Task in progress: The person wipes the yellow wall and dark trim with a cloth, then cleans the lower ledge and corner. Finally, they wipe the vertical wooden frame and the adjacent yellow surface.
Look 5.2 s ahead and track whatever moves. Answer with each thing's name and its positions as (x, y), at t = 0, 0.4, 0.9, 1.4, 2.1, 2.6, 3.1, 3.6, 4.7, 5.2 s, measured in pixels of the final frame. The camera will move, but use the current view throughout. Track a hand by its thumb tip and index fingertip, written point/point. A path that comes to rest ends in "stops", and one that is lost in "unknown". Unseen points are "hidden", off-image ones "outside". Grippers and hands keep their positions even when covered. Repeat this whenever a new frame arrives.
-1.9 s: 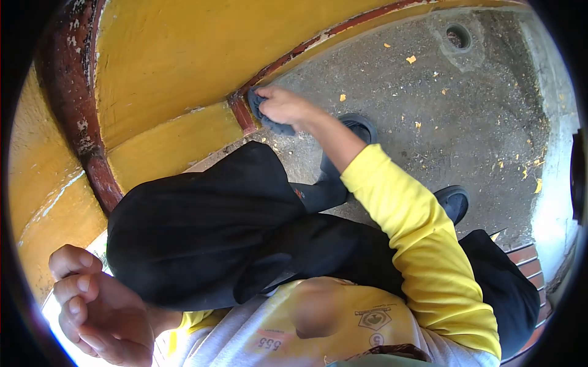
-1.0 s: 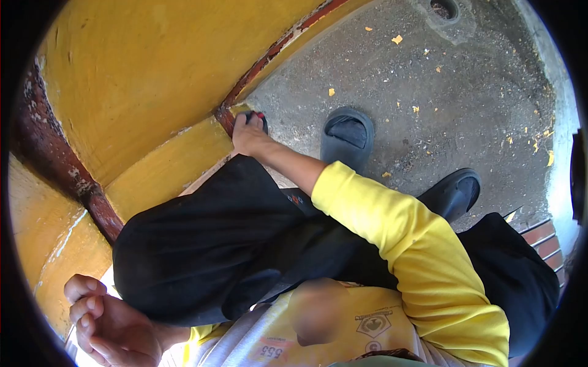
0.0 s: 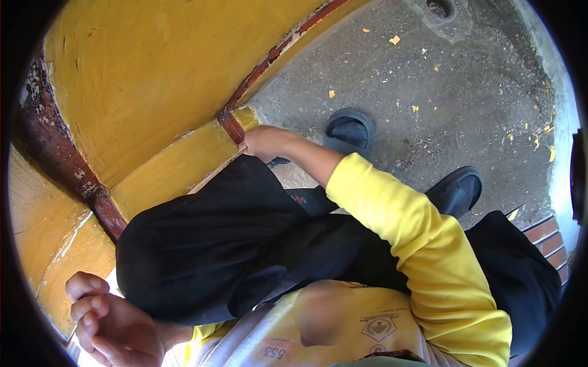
dark gray cloth with red stripes: (276, 161) (319, 100) (236, 117) (286, 56) (344, 5) outside (301, 42) (317, 31) outside (309, 32)
left hand: (91, 332)/(80, 307) (100, 347)/(87, 322) (102, 344)/(90, 319) (102, 343)/(90, 318) (100, 345)/(88, 321) (112, 366)/(103, 342) unknown
right hand: (244, 161)/(252, 151) (308, 92)/(290, 98) (238, 108)/(239, 98) (288, 40)/(287, 31) (331, 5)/outside outside (281, 60)/(321, 27) (294, 44)/(340, 20) outside (283, 52)/(326, 18)

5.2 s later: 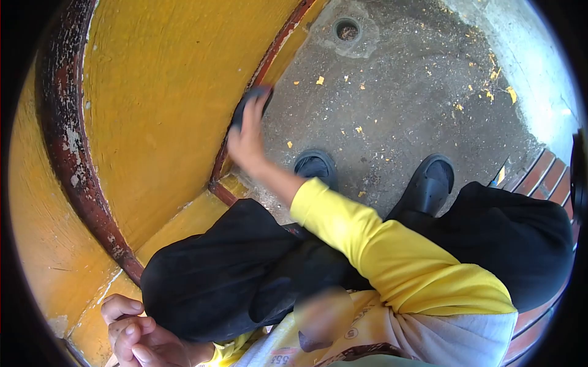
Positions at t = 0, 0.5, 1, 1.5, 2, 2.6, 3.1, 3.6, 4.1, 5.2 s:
dark gray cloth with red stripes: (250, 105) (268, 68) (224, 164) (223, 181) (231, 149) (256, 93) (297, 32) (323, 4) (318, 9) outside
left hand: (175, 364)/(108, 318) (139, 353)/(131, 325) (142, 350)/(136, 324) (154, 357)/(134, 324) (138, 352)/(125, 326) (145, 356)/(135, 331) (144, 358)/(134, 330) (141, 351)/(138, 304) (126, 310)/(146, 254) (106, 269)/(126, 238)
right hand: (237, 126)/(258, 89) (253, 84)/(274, 47) (218, 185)/(229, 154) (218, 185)/(226, 170) (229, 129)/(223, 123) (239, 111)/(265, 80) (286, 52)/(305, 17) (308, 23)/outside (305, 31)/outside outside

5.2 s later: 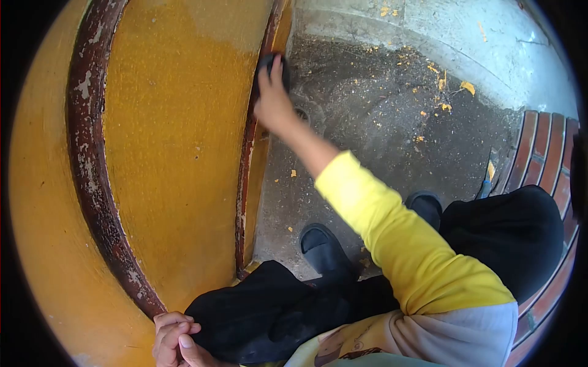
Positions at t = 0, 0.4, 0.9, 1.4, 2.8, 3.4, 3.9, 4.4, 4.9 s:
dark gray cloth with red stripes: (272, 72) (284, 16) (255, 142) (248, 125) (262, 91) (263, 130) (252, 43) (241, 31) (198, 64)
left hand: (181, 333)/(187, 323) (180, 320)/(185, 309) (194, 324)/(194, 315) (188, 339)/(190, 331) (200, 351)/(199, 341) (205, 343)/(201, 332) (205, 333)/(201, 321) (208, 329)/(204, 318) (209, 322)/(207, 310)
right hand: (260, 100)/(264, 66) (280, 23)/outside (250, 166)/(250, 130) (244, 140)/(256, 105) (257, 110)/(258, 84) (254, 139)/(264, 109) (246, 50)/(250, 27) (231, 50)/(234, 26) (196, 104)/(183, 85)

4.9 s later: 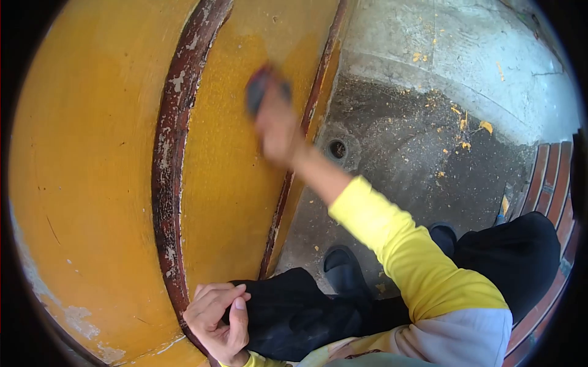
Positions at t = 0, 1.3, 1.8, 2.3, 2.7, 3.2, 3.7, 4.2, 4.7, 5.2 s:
dark gray cloth with red stripes: (266, 89) (244, 15) (283, 104) (284, 159) (303, 117) (317, 76) (284, 178) (195, 91) (193, 198) (130, 41)
left hand: (242, 297)/(242, 287) (236, 301)/(236, 289) (242, 302)/(241, 289) (240, 297)/(240, 287) (236, 305)/(235, 295) (234, 310)/(234, 299) (245, 314)/(246, 300) (241, 315)/(242, 302) (255, 313)/(256, 304) (247, 319)/(250, 311)
right hand: (260, 121)/(251, 103) (227, 37)/(227, 8) (274, 132)/(273, 114) (276, 175)/(278, 158) (298, 115)/(303, 104) (310, 74)/(314, 66) (279, 182)/(282, 167) (197, 123)/(183, 96) (203, 217)/(183, 202) (133, 87)/(119, 54)

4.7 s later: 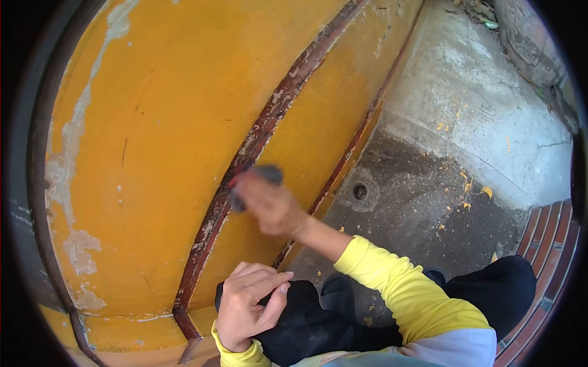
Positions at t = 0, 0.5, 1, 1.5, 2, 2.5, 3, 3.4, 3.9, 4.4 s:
dark gray cloth with red stripes: (254, 186) (267, 51) (227, 6) outside (52, 165) (164, 177) (250, 164) (235, 223) (253, 225) (284, 98)
left hand: (284, 287)/(288, 278) (272, 293)/(278, 286) (276, 298)/(283, 289) (276, 294)/(281, 285) (263, 324)/(261, 313) (254, 318)/(245, 309) (259, 335)/(249, 322) (263, 318)/(263, 310) (289, 308)/(293, 298) (285, 302)/(288, 291)
right hand: (255, 205)/(244, 187) (256, 85)/(252, 55) (218, 35)/(213, 13) (149, 5)/outside (70, 197)/(51, 180) (172, 195)/(158, 175) (240, 176)/(245, 155) (240, 244)/(227, 240) (246, 248)/(242, 239) (247, 121)/(284, 85)

